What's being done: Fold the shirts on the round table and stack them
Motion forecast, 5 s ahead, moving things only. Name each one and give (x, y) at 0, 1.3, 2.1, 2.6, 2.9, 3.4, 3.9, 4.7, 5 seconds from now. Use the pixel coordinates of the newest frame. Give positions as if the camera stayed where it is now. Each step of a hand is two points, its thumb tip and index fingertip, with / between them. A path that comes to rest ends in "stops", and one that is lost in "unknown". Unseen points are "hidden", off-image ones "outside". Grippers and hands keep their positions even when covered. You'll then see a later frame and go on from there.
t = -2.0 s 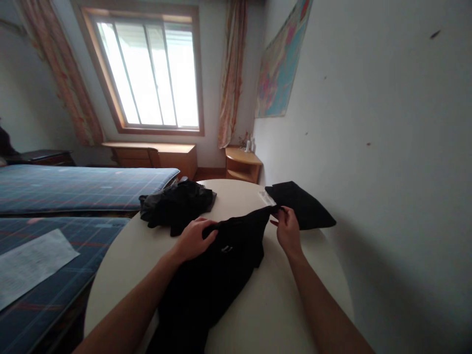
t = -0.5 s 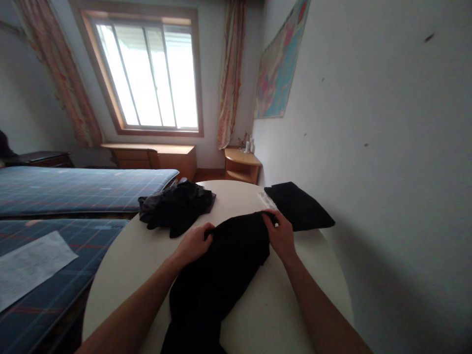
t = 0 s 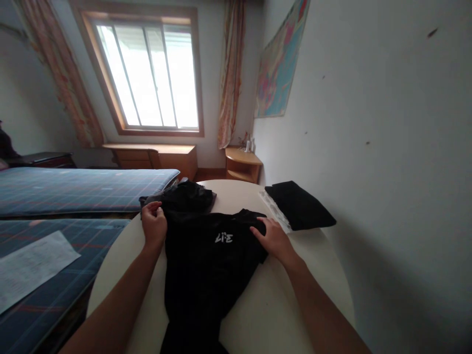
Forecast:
black T-shirt with white LIFE print: (206, 267) (208, 270) (210, 268) (211, 269) (212, 271) (213, 274) (217, 244) (219, 241) (217, 238)
left hand: (161, 207)/(158, 202) (226, 259)/(229, 250) (220, 249)/(223, 246) (222, 252)/(225, 250) (223, 257)/(228, 256) (223, 264)/(230, 263) (204, 221)/(205, 219) (211, 227)/(217, 225) (195, 217)/(201, 218)
right hand: (252, 226)/(255, 219) (248, 228)/(248, 230) (243, 230)/(243, 230) (240, 229)/(240, 228) (241, 227)/(240, 227) (240, 227)/(240, 228) (267, 210)/(265, 210) (275, 212)/(275, 208) (260, 225)/(256, 212)

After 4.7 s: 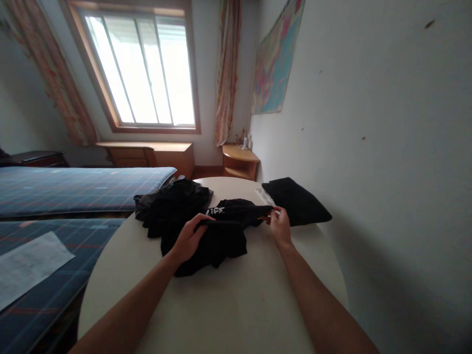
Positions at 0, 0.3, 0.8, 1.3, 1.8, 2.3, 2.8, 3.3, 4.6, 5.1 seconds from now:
black T-shirt with white LIFE print: (215, 239) (213, 236) (205, 235) (217, 233) (234, 259) (223, 256) (234, 270) (227, 285) (211, 299) (216, 290)
left hand: (207, 224)/(213, 222) (190, 215)/(196, 215) (179, 211)/(182, 211) (202, 218)/(206, 218) (218, 248)/(220, 231) (215, 237)/(217, 234) (212, 349)/(236, 275) (214, 269)/(211, 252) (208, 237)/(198, 237) (216, 223)/(206, 214)
right hand: (272, 209)/(271, 205) (256, 221)/(253, 209) (222, 267)/(223, 254) (276, 206)/(270, 201) (273, 212)/(264, 208) (225, 261)/(227, 239) (248, 308)/(239, 284) (261, 305)/(266, 305) (258, 257)/(254, 251) (268, 217)/(267, 218)

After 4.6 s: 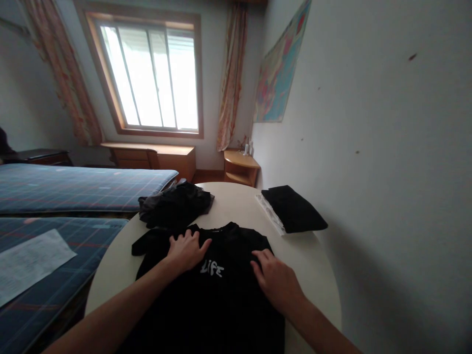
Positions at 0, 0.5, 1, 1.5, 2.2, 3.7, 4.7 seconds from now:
black T-shirt with white LIFE print: (210, 300) (214, 292) stops
left hand: (209, 241)/(198, 240) (217, 227)/(207, 218) (224, 235)/(226, 220) (221, 235)/(221, 221) (224, 234)/(222, 222) (236, 244)/(238, 240) (245, 222)/(255, 218)
right hand: (256, 261)/(252, 255) (267, 223)/(265, 224) (247, 236)/(249, 223) (276, 221)/(278, 219) (287, 229)/(279, 217) (257, 244)/(257, 253) (256, 253)/(251, 249)

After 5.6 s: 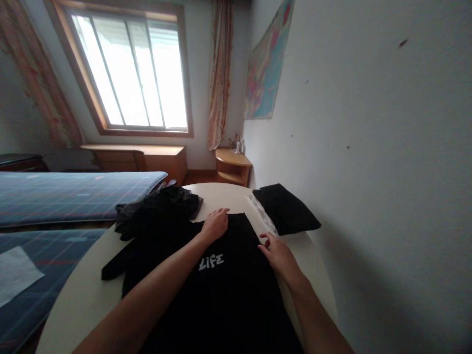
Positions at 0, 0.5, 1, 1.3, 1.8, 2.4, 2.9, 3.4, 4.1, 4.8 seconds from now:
black T-shirt with white LIFE print: (206, 295) (205, 299) (203, 292) (203, 292) (207, 285) (203, 265) (208, 269) (215, 277) stops
left hand: (227, 216)/(230, 210) (189, 227)/(187, 222) (183, 229)/(182, 219) (171, 229)/(167, 228) (176, 205)/(177, 205) (191, 194)/(196, 194) (219, 229)/(215, 219) (191, 238)/(192, 229) (156, 238)/(154, 238) (154, 244)/(152, 234)
right hand: (261, 245)/(260, 238) (241, 239)/(234, 231) (222, 223)/(228, 214) (222, 224)/(228, 214) (231, 221)/(237, 212) (228, 207)/(234, 201) (226, 207)/(226, 207) (263, 233)/(265, 237) (271, 238)/(271, 238) (274, 247)/(275, 237)

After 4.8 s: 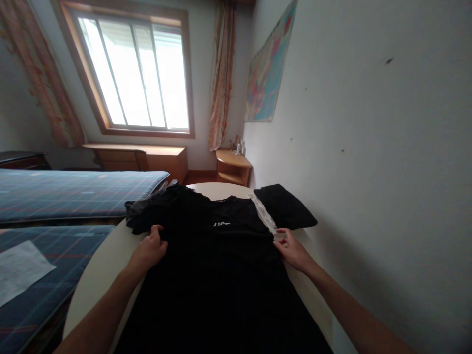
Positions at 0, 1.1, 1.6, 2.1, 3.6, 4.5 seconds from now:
left hand: (163, 238)/(160, 229) (163, 247)/(162, 232) (160, 256)/(158, 239) (157, 269)/(157, 246) (176, 290)/(182, 288) (194, 342)/(198, 343)
right hand: (275, 242)/(275, 233) (283, 241)/(283, 232) (285, 254)/(285, 243) (287, 261)/(284, 253) (294, 279)/(285, 277) outside/(240, 332)

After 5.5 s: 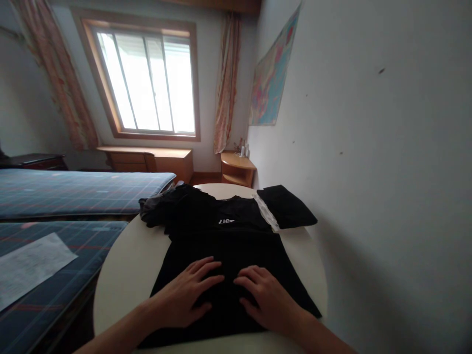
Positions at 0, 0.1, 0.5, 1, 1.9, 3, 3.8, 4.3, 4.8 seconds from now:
black T-shirt with white LIFE print: (227, 262) (228, 263) (227, 266) (227, 265) (224, 259) (219, 248) (218, 245) (224, 247) (221, 248)
left hand: (205, 305)/(224, 281) (201, 321)/(225, 287) (207, 298)/(222, 264) (218, 263)/(222, 242) (214, 214)/(214, 208) (208, 203)/(206, 204) (201, 186)/(202, 189) (223, 222)/(222, 213) (222, 231)/(222, 219)
right hand: (242, 301)/(234, 289) (244, 309)/(236, 286) (245, 332)/(227, 290) (241, 291)/(233, 260) (249, 238)/(252, 236) (246, 223)/(247, 222) (234, 239)/(232, 225) (233, 234)/(234, 223) (224, 205)/(224, 203)

